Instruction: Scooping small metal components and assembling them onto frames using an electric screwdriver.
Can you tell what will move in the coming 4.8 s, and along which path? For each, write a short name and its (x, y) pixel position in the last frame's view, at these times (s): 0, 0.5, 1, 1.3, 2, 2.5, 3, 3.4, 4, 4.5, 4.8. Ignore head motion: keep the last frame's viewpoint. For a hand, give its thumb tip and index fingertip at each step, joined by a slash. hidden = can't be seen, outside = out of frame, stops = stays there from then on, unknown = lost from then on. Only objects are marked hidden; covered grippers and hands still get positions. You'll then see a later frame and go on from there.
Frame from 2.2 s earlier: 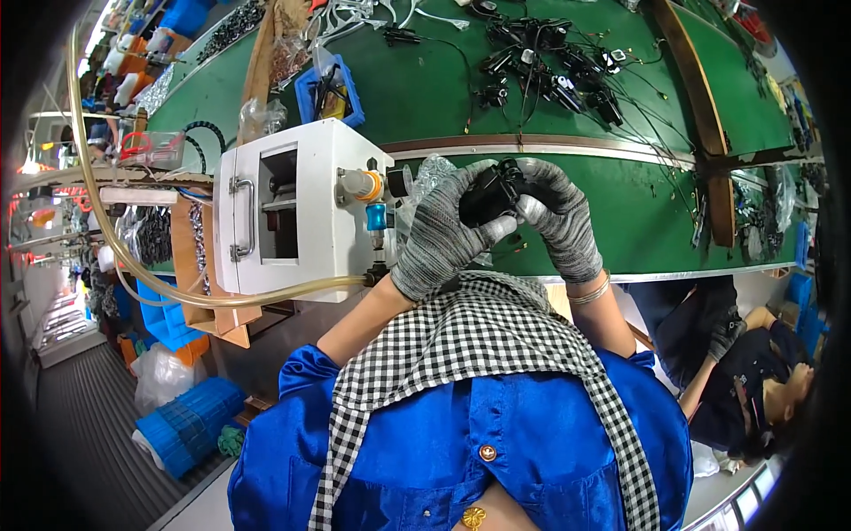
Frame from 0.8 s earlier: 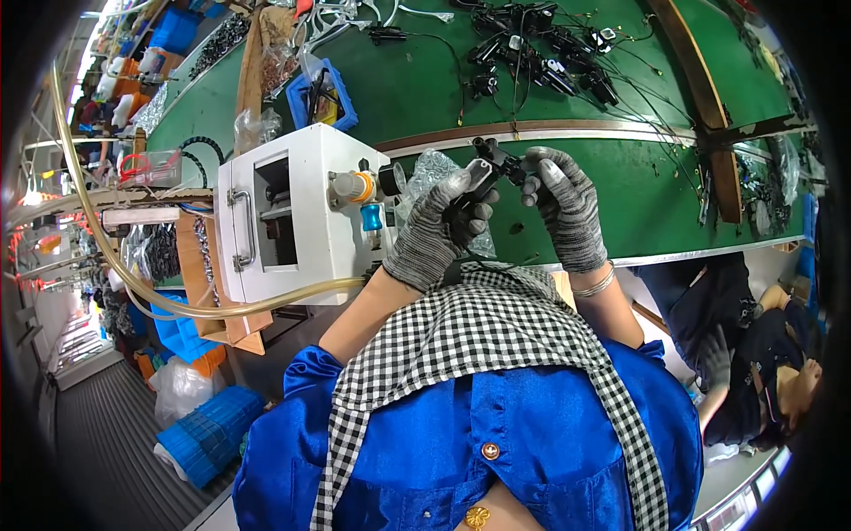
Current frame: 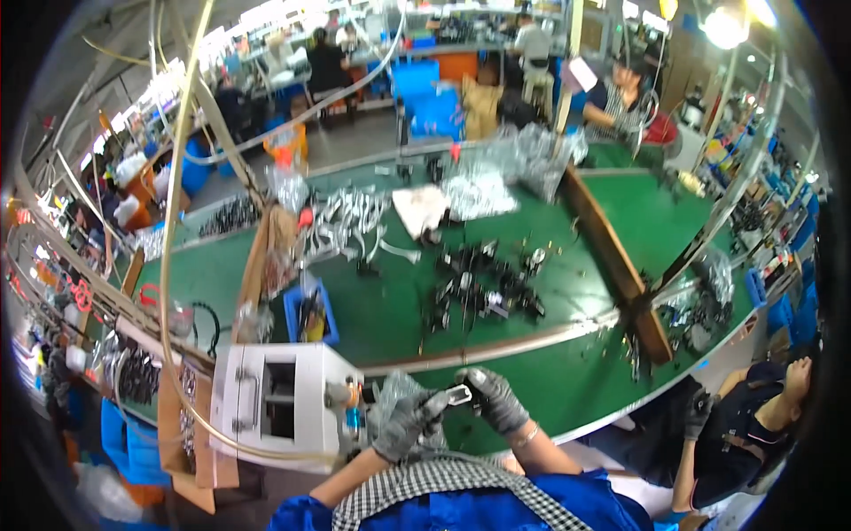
black brake lever housing with cable: (455, 397) (469, 358) (430, 407) (434, 409) (436, 411) (435, 411) (434, 407) (431, 422) (416, 435) (416, 433) (420, 420)
left hand: (442, 405)/(442, 405) (451, 399)/(441, 380) (417, 387)/(424, 389) (424, 389)/(429, 394) (426, 390)/(431, 395) (429, 389)/(432, 397) (427, 387)/(431, 394) (420, 405)/(428, 403) (408, 422)/(413, 422) (388, 390)/(392, 389) (386, 356)/(389, 353)
right hand: (478, 372)/(463, 380) (494, 350)/(479, 350) (438, 400)/(442, 387) (444, 395)/(447, 387) (442, 401)/(444, 394) (442, 402)/(443, 395) (442, 397)/(442, 392) (437, 405)/(437, 397) (410, 302)/(414, 299) (408, 253)/(406, 252) (417, 259)/(420, 253)

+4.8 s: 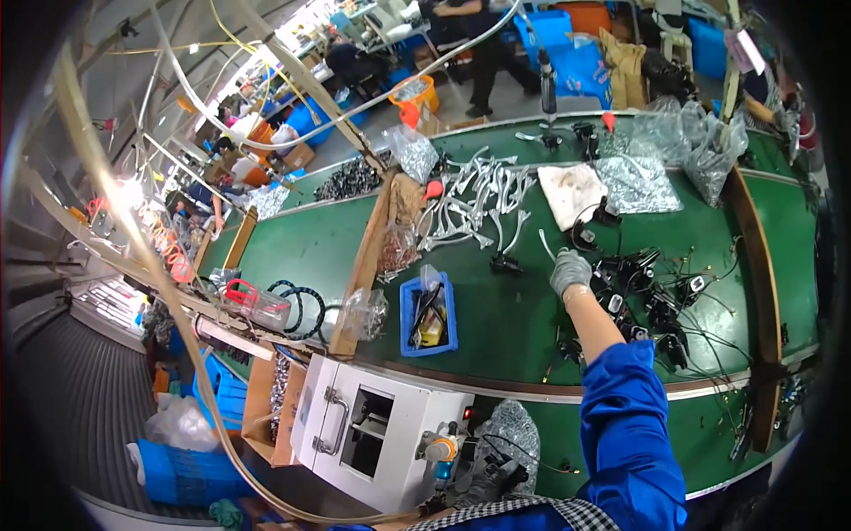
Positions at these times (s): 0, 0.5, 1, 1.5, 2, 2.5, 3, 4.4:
black brake lever housing with cable: (513, 478) (518, 493) (537, 503) (531, 504) (526, 509) (527, 496) (518, 490) (517, 481)
silver brake lever blade: (549, 251) (606, 487) outside outside outside outside outside outside
left hand: (501, 401)/(505, 394) (512, 478)/(519, 472) (533, 487)/(543, 484) (531, 488)/(545, 485) (532, 499)/(544, 492) (535, 504)/(535, 486) (533, 492)/(531, 487) (529, 488)/(527, 477)
right hand: (559, 269)/(564, 261) (593, 456)/(604, 445) outside outside (535, 530)/outside (531, 526)/(541, 516) (523, 524)/(515, 516) (520, 523)/(510, 518)

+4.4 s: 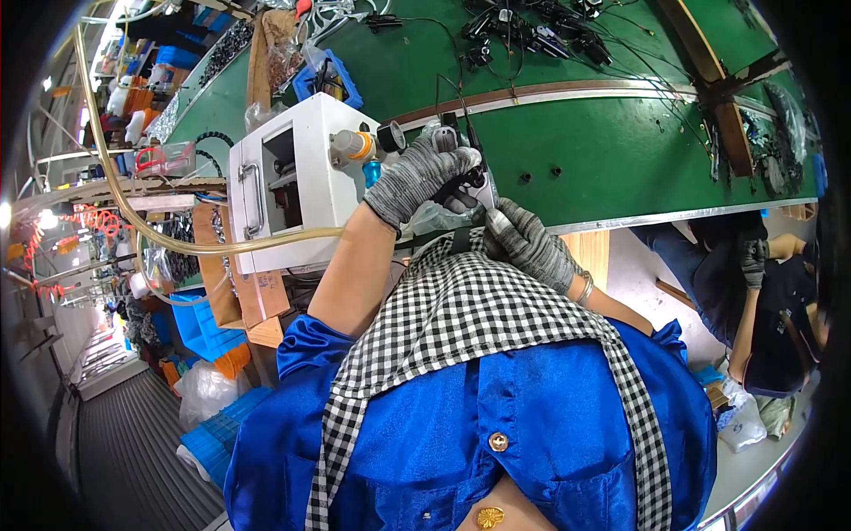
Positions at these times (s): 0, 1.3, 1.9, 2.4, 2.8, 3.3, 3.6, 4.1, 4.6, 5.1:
black brake lever housing with cable: (460, 157) (481, 164) (474, 160) (464, 157) (491, 189) (504, 328) (521, 372) (626, 404) (664, 408) (660, 402)
silver brake lever blade: (489, 203) (506, 231) (502, 213) (496, 216) (506, 255) (503, 364) (518, 405) (620, 428) (655, 422) (650, 417)
left hand: (476, 156)/(472, 155) (497, 164)/(479, 161) (492, 159)/(484, 165) (484, 158)/(479, 171) (505, 191)/(497, 201) (516, 328)/(508, 328) (536, 375)/(528, 370) (638, 405)/(629, 400) (677, 407)/(666, 401) (668, 403)/(656, 395)
right hand: (493, 214)/(479, 219) (510, 216)/(505, 212) (515, 184)/(506, 189) (560, 182)/(562, 183) (582, 240)/(584, 237) (563, 353)/(564, 352) (562, 385)/(562, 379) (614, 446)/(612, 436) (643, 436)/(643, 423) (640, 430)/(637, 418)

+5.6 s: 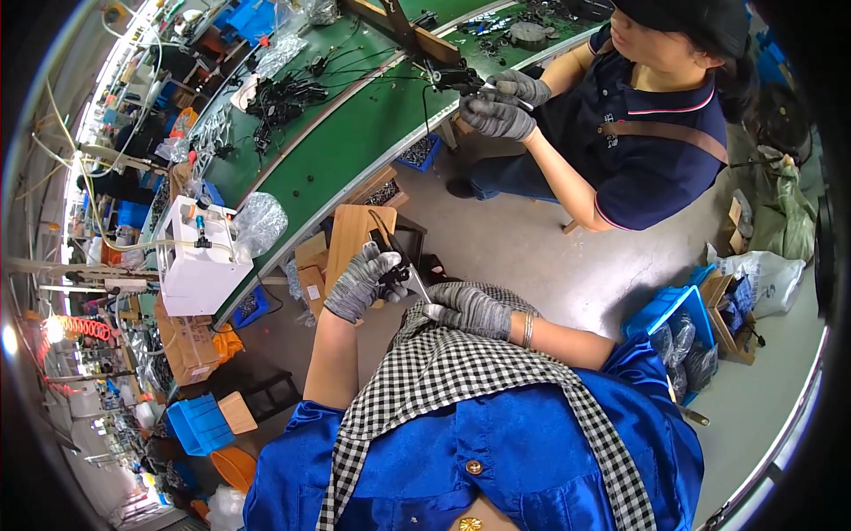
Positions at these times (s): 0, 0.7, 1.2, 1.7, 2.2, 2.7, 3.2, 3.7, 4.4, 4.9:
black brake lever housing with cable: (390, 265) (360, 179) (329, 183) (294, 190) (280, 184) (273, 167) (281, 145) (295, 155) (308, 185) (299, 174)
silver brake lever blade: (420, 287) (364, 224) (349, 208) (321, 204) (300, 195) (291, 179) (295, 162) (300, 159) hidden hidden
left hand: (393, 254)/(398, 260) (367, 165)/(373, 170) (334, 173)/(342, 179) (295, 178)/(306, 183) (281, 172)/(294, 177) (278, 158)/(283, 164) (285, 137)/(292, 147) (296, 148)/(300, 162) (312, 188)/(311, 182) (303, 177)/(301, 170)
right hand: (429, 309)/(430, 306) (388, 233)/(389, 235) (354, 222)/(359, 226) (330, 221)/(339, 224) (304, 206)/(313, 206) (296, 190)/(302, 195) (302, 159)/(307, 166) (287, 54)/(291, 55) (284, 57)/(288, 55) (278, 55)/(281, 54)

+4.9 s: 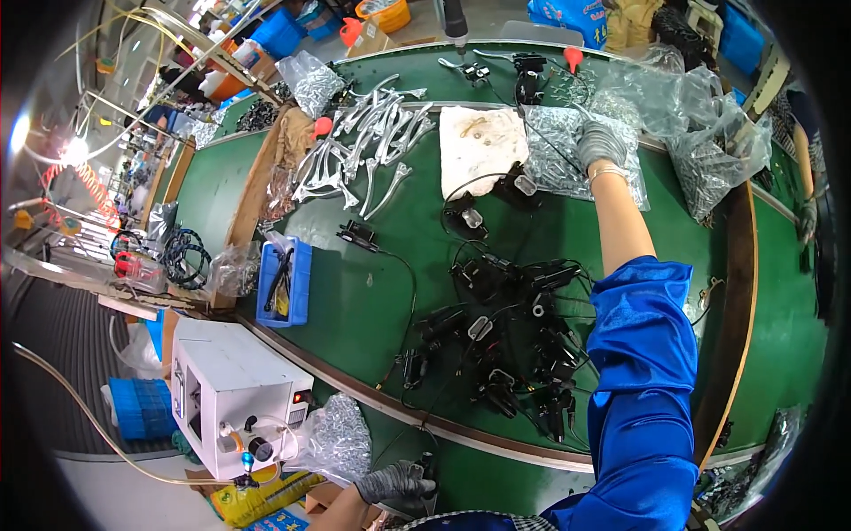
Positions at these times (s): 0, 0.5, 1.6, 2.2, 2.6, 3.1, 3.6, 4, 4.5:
black brake lever housing with cable: (424, 481) (417, 499) outside outside outside outside outside outside outside
silver brake lever blade: hidden (419, 530) outside outside outside outside outside outside outside
left hand: (422, 501)/(429, 490) (423, 516)/(425, 500) outside outside outside outside outside outside outside
right hand: (587, 132)/(591, 129) (615, 381)/(621, 369) outside outside outside outside outside outside outside

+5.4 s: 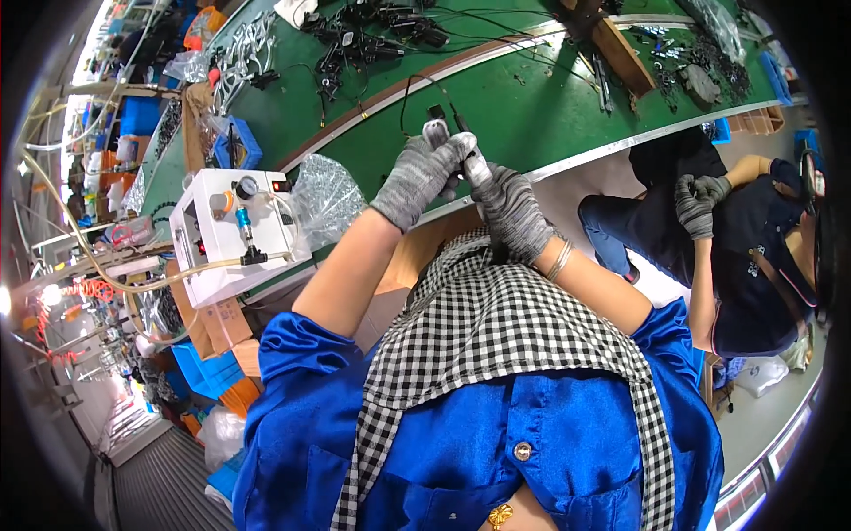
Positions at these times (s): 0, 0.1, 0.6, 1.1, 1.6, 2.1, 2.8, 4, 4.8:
black brake lever housing with cable: (445, 146) (439, 142) (408, 142) (407, 151) (378, 183) (398, 272) (494, 349) (417, 172) (420, 162)
silver brake lever blade: (484, 186) (481, 174) (466, 161) (465, 172) (450, 178) (471, 251) (496, 303) (462, 186) (465, 167)
left hand: (473, 143)/(466, 160) (461, 136)/(459, 147) (419, 131)/(418, 119) (414, 134)/(411, 119) (402, 167)/(391, 137) (450, 323)/(413, 293) (513, 413)/(493, 413) (419, 152)/(419, 155) (424, 141)/(423, 136)
right hand: (463, 174)/(476, 189) (454, 178)/(480, 181) (425, 193)/(476, 163) (438, 186)/(471, 168) (431, 216)/(460, 174) (456, 260)/(452, 206) (501, 268)/(477, 247) (448, 195)/(454, 193) (465, 185)/(454, 170)

